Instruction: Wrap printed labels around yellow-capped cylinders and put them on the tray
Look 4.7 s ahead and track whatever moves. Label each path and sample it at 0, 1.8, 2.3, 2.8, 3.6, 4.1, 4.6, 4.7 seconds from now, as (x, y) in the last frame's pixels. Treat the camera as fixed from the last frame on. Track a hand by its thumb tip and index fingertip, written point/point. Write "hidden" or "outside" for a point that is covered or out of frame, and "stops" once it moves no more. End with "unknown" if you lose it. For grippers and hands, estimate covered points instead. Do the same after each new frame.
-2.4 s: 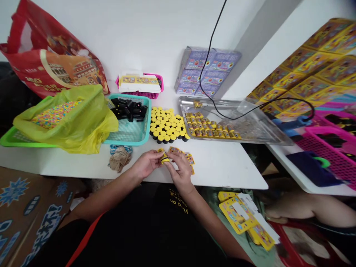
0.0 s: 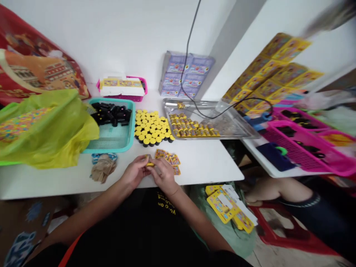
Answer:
left hand: (151, 158)/(150, 158) (158, 152)/(155, 153) (151, 155)/(147, 160) (113, 164)/(110, 159) (159, 158)/(162, 154) (160, 161)/(156, 158) (165, 160)/(158, 159) (165, 158)/(157, 160)
right hand: (151, 166)/(150, 161) (195, 110)/(197, 115) (194, 151)/(191, 156) (187, 153)/(186, 158) (186, 154)/(185, 158) (186, 154)/(185, 157) (164, 157)/(164, 157) (164, 155)/(165, 158)

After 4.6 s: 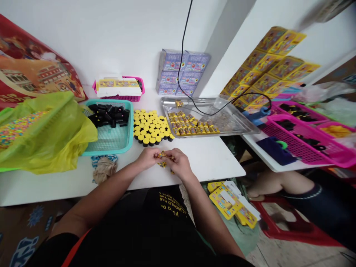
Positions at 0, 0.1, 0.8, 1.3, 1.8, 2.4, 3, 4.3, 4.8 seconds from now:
yellow-capped black cylinder: hidden hidden hidden (158, 140) (156, 144) (165, 150) (167, 151) (158, 150) (164, 151)
left hand: (165, 160)/(158, 159) (165, 158)/(157, 160) (165, 151)/(163, 156) (168, 164)/(157, 163) (165, 167)/(155, 161) (163, 159)/(157, 155) (162, 158)/(158, 154) unknown
right hand: (164, 157)/(164, 157) (164, 154)/(165, 158) (166, 149)/(166, 154) (155, 140)/(156, 139) (156, 145)/(158, 142) (166, 151)/(171, 147) (168, 149)/(172, 149) (156, 147)/(160, 148) (161, 151)/(161, 147)

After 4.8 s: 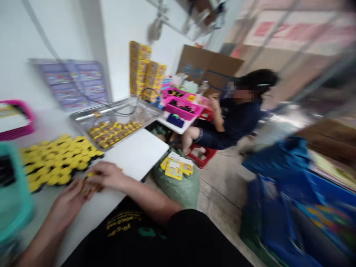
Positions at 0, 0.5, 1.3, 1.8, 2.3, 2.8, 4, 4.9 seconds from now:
yellow-capped black cylinder: (90, 179) (85, 185) (84, 183) (82, 186) (83, 185) (83, 184) (84, 184) (103, 144)
yellow printed label sleeve: (87, 187) (80, 192) (81, 181) (80, 181) (82, 181) (82, 179) (83, 180) (103, 144)
right hand: (85, 181)/(85, 176) (82, 191)/(77, 180) (83, 190)/(79, 178) (84, 189)/(77, 180) (86, 187)/(79, 180) (90, 184)/(82, 182) (86, 190)/(83, 177) (102, 158)/(107, 156)

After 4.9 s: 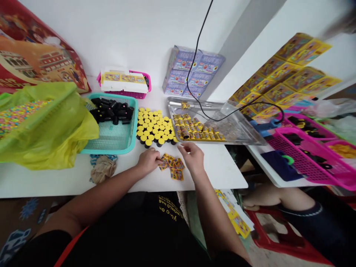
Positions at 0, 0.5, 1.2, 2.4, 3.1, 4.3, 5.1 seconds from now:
yellow-capped black cylinder: hidden hidden hidden (148, 172) (148, 173) (171, 165) (164, 167)
yellow printed label sleeve: (162, 162) (164, 157) (164, 159) (140, 166) (144, 166) (164, 163) (160, 170)
left hand: (162, 162)/(159, 160) (163, 159)/(156, 163) (164, 159)/(161, 160) (140, 168)/(136, 172) (117, 164)/(115, 158) (166, 171)/(158, 170) (163, 171)/(161, 171)
right hand: (179, 145)/(181, 145) (166, 158)/(165, 159) (166, 154)/(167, 157) (144, 166)/(142, 158) (145, 166)/(146, 167) (172, 160)/(173, 158) (163, 160)/(166, 161)

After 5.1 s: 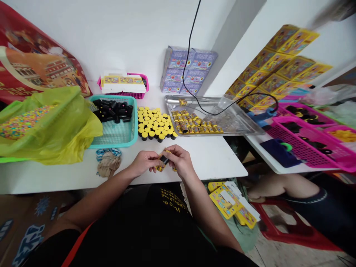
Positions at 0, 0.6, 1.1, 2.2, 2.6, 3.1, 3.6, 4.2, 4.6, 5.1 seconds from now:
yellow-capped black cylinder: (165, 158) (165, 158) (165, 156) (162, 157) (165, 158) (162, 156) (160, 155) stops
yellow printed label sleeve: (161, 161) (160, 162) (160, 162) (159, 162) (161, 156) (160, 152) (159, 152) stops
left hand: (165, 162)/(163, 163) (163, 164)/(162, 163) (163, 161)/(162, 162) (160, 155)/(162, 158) (160, 152)/(160, 152) (159, 149)/(161, 150) (158, 148)/(161, 152) (158, 149)/(159, 152) (159, 151)/(162, 156) (160, 151)/(161, 155)
right hand: (163, 151)/(167, 153) (162, 152)/(166, 153) (159, 153)/(164, 153) (160, 160)/(160, 155) (160, 161)/(162, 151) (162, 159)/(161, 150) (161, 159)/(159, 153) (160, 159)/(159, 153) (163, 160)/(159, 156) (160, 160)/(160, 152)

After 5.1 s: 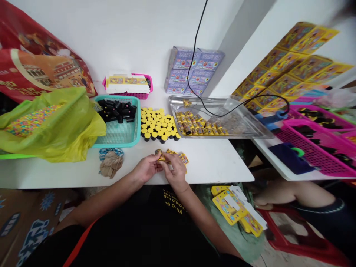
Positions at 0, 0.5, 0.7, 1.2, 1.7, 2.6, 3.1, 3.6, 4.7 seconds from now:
yellow-capped black cylinder: (160, 156) (194, 136) (196, 131) (187, 132) hidden hidden hidden hidden hidden
yellow printed label sleeve: (159, 154) (194, 136) (196, 131) (187, 132) hidden hidden hidden hidden hidden
yellow printed label sleeve: hidden (162, 157) (164, 157) (164, 159) (168, 158) stops
left hand: (161, 152)/(162, 156) (165, 144)/(163, 149) (168, 148)/(165, 152) (169, 152)/(166, 155) (168, 152)/(165, 157) stops
right hand: (161, 162)/(161, 153) (194, 131)/(193, 135) (193, 126)/(198, 131) (184, 132)/(188, 130) (210, 120)/(211, 122) unknown

